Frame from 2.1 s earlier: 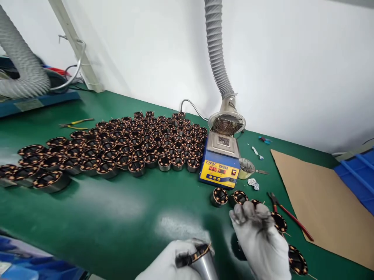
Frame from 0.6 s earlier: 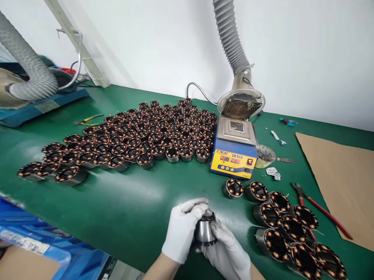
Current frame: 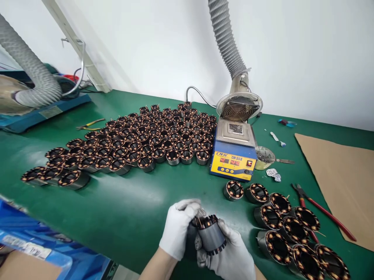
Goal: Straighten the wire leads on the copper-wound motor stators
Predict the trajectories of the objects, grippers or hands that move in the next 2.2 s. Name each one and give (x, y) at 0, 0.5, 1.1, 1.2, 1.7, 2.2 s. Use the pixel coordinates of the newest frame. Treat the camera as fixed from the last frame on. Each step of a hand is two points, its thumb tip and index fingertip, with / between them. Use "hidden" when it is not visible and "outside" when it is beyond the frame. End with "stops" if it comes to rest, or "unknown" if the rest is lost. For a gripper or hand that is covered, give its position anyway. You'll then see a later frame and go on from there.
copper-wound motor stator: (210, 234) (206, 234) (203, 233) stops
left hand: (196, 199)/(196, 200) (185, 201)/(187, 188) (198, 212)/(196, 206) (200, 214)/(198, 210) (198, 201)/(197, 200) (199, 217)/(197, 216)
right hand: (220, 222)/(199, 229) (195, 244)/(203, 221) (190, 242)/(201, 222) (190, 242)/(200, 222) (193, 239)/(202, 223) (193, 238)/(202, 222)

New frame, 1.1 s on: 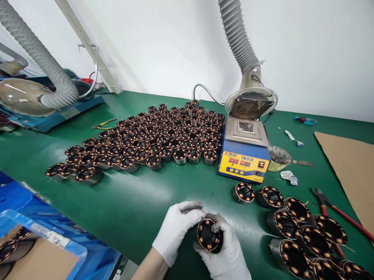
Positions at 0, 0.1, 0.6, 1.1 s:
left hand: (205, 213)/(203, 207) (208, 215)/(205, 211) (205, 202)/(205, 201) (206, 219)/(204, 217)

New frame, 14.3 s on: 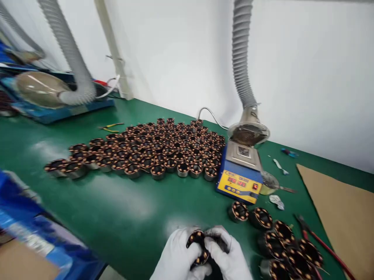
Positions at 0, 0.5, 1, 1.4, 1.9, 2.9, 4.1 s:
copper-wound motor stator: (198, 247) (216, 261) (223, 276) (213, 250) (218, 249) (218, 252) (210, 251)
left hand: (201, 269)/(204, 254) outside (223, 266)/(229, 257) (210, 273)/(213, 228) (215, 244)/(220, 229) (205, 212)/(203, 207) (211, 229)/(209, 226)
right hand: (206, 238)/(205, 238) (236, 248)/(235, 246) (277, 234)/(267, 233) (224, 244)/(212, 234) (229, 241)/(207, 236) (226, 240)/(204, 240) (197, 252)/(207, 252)

